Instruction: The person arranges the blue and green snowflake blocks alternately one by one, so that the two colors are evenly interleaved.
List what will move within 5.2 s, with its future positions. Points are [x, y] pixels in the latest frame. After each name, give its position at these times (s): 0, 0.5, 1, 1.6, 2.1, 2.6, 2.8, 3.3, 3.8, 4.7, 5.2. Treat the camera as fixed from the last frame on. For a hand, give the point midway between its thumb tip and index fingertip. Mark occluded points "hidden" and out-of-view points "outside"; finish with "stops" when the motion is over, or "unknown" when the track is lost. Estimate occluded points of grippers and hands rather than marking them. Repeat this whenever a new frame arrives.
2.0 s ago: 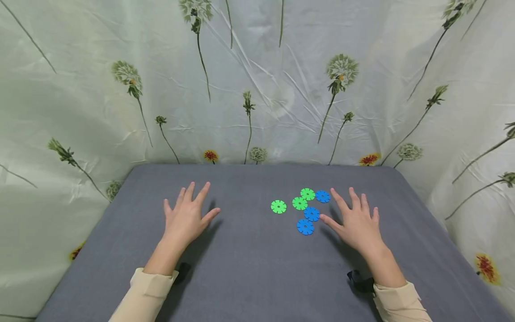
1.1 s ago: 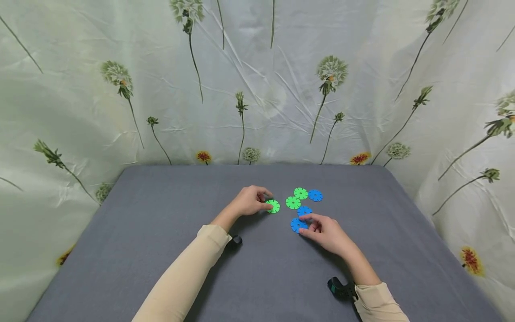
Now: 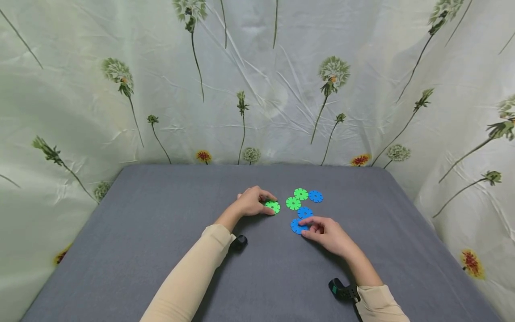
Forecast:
green snowflake block: [273, 207] [272, 208] [272, 209] [272, 209] [271, 209] [270, 211] [266, 210] [236, 195] [206, 193] stops
left hand: [274, 208] [273, 210] [274, 211] [273, 212] [272, 211] [271, 215] [267, 214] [237, 198] [207, 195] [203, 194] [203, 193]

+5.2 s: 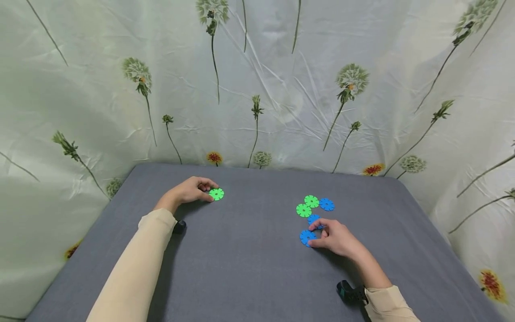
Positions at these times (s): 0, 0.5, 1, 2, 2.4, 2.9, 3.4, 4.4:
blue snowflake block: [308, 238] [308, 238] [309, 240] [308, 238] [300, 230] [273, 206] [248, 197] [237, 197]
right hand: [307, 241] [307, 242] [307, 244] [302, 242] [295, 233] [267, 209] [242, 198] [231, 197]

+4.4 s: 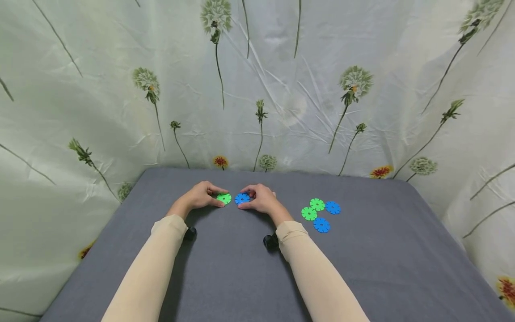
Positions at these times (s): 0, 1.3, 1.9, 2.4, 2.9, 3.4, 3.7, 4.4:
left hand: [224, 199] [224, 200] [225, 199] [227, 199] [239, 200] stops
right hand: [236, 200] [236, 202] [244, 200] [278, 204] [305, 213] stops

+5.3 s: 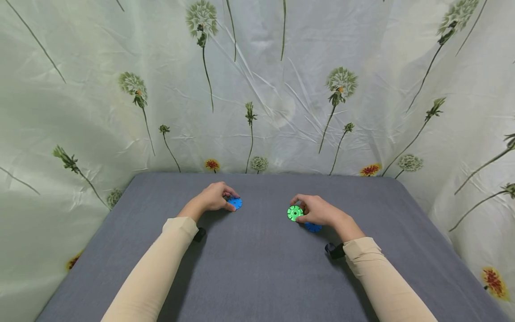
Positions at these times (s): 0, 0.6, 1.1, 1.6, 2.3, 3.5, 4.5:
green snowflake block: [295, 213] [294, 214] [286, 208] [268, 205] [255, 203] stops
right hand: [291, 215] [289, 218] [281, 212] [264, 207] [249, 205] stops

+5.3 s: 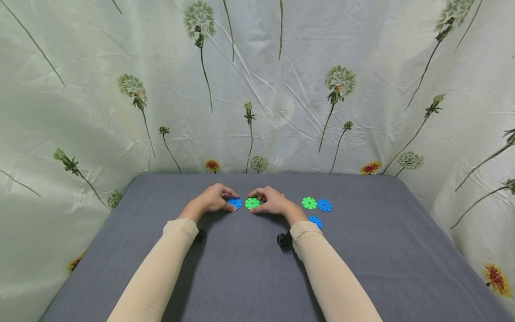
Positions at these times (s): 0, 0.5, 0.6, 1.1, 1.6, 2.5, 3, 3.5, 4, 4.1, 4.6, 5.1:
left hand: [236, 204] [235, 204] [235, 205] [236, 205] [245, 204] [253, 206] stops
right hand: [246, 205] [247, 205] [248, 204] [267, 202] [290, 208] [308, 224] [310, 229] [313, 230] [313, 232] [313, 232] [313, 233] [310, 228]

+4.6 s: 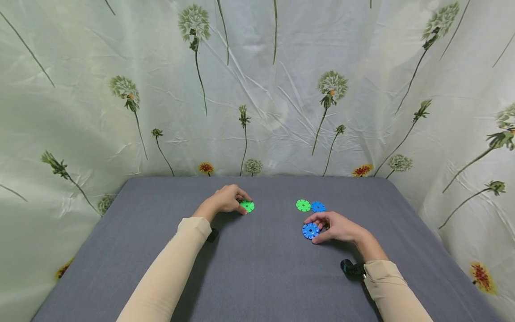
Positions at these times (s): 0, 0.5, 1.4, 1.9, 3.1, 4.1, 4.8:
blue snowflake block: [311, 231] [309, 227] [281, 209] [273, 207] [265, 206] stops
right hand: [308, 235] [305, 230] [276, 211] [267, 209] [259, 209] [261, 209] [290, 200]

